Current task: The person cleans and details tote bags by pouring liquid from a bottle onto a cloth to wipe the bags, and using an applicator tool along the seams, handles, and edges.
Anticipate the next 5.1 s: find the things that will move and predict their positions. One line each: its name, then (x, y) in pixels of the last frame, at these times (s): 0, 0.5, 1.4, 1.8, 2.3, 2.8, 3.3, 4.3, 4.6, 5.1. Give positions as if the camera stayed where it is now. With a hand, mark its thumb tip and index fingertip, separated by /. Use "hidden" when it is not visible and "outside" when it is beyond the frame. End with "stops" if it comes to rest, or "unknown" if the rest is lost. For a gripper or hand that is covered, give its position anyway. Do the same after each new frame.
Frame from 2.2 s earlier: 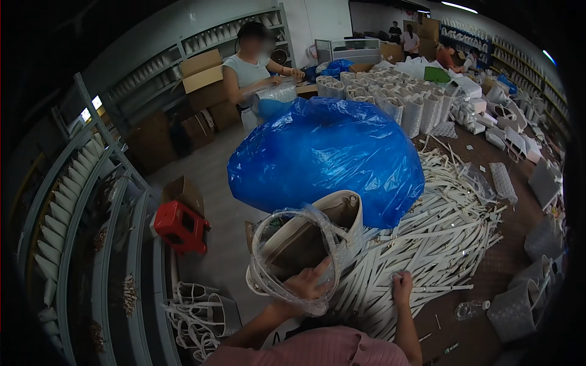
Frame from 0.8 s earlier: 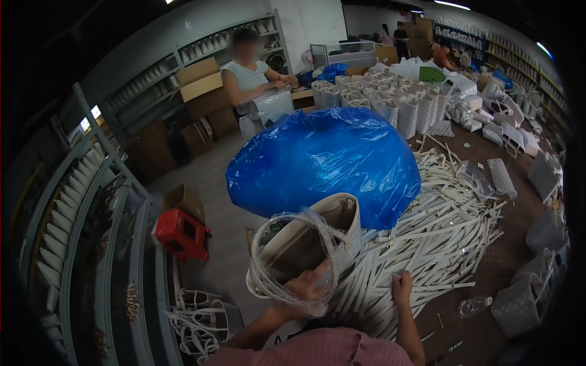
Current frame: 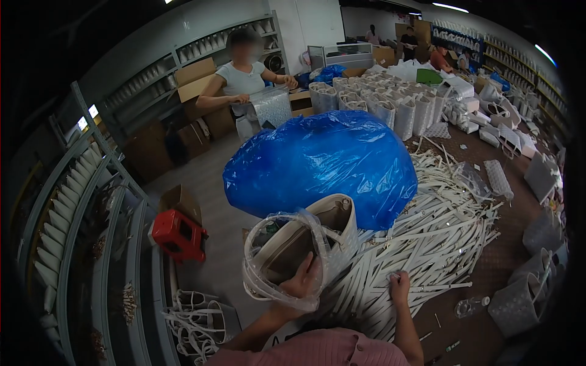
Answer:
white patterned tote bag: (305, 245) (310, 257) (312, 255) (310, 245) (341, 239) (385, 244) (461, 113) (462, 127) stops
white patterned tote bag: (515, 308) (515, 308) (515, 308) (515, 308) (515, 308) (515, 308) (515, 308) (514, 306) (522, 300) (477, 254)
small white packet: (395, 276) (349, 227) hidden hidden hidden hidden hidden hidden hidden hidden
left hand: (318, 292)/(321, 269) (326, 304)/(330, 277) (315, 300)/(319, 277) (307, 299)/(310, 291) (340, 311)/(342, 296) (429, 303)/(431, 283) (502, 123)/(490, 123) (399, 297)/(409, 283) (402, 297)/(411, 283) (371, 319)/(374, 312)
right hand: (392, 275)/(395, 274) (356, 226)/(358, 219) (338, 238)/(339, 235) (382, 250)/(381, 244) (388, 306)/(378, 296) (405, 331)/(407, 322) (398, 335)/(407, 330) (523, 302)/(526, 298) (542, 296)/(545, 292) (463, 279)/(468, 275)

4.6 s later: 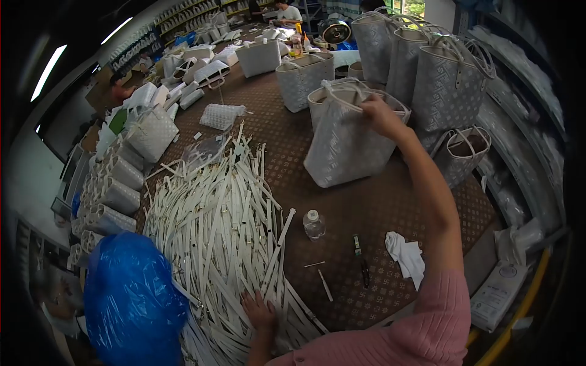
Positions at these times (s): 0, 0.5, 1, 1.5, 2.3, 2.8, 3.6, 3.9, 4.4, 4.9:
white patterned tote bag: (350, 142) (217, 266) (241, 326) (234, 331) (251, 328) (257, 321) (253, 321) (253, 320) (252, 323) (251, 327)
white applicator pen: (325, 285) (326, 283) (328, 281) (330, 279) outside outside outside outside outside outside
left hand: (268, 304)/(255, 292) outside outside outside/(217, 359) outside outside outside outside outside outside
right hand: (362, 122)/(360, 115) (206, 350)/(202, 347) (308, 290)/(311, 284) (325, 276)/(324, 265) outside outside outside outside outside outside/(259, 361)

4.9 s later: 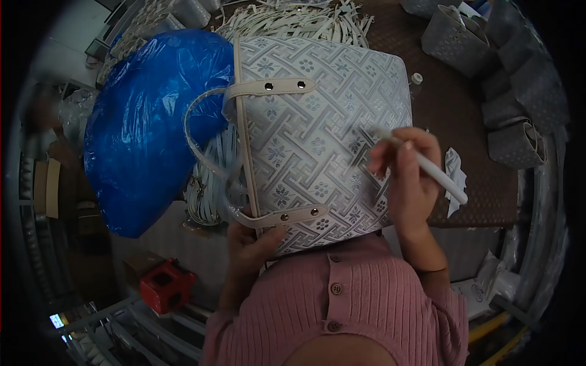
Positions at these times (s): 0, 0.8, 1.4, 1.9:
white patterned tote bag: (322, 142) (335, 154) (334, 155) (333, 114)
white applicator pen: (423, 163) (432, 142) (433, 145) (446, 159)
left hand: (279, 231)/(275, 203) (270, 194)/(272, 165) (277, 172)/(283, 157) (260, 222)/(264, 199)
right hand: (402, 151)/(391, 140) (417, 129)/(411, 120) (418, 134)/(414, 125) (430, 141)/(435, 130)

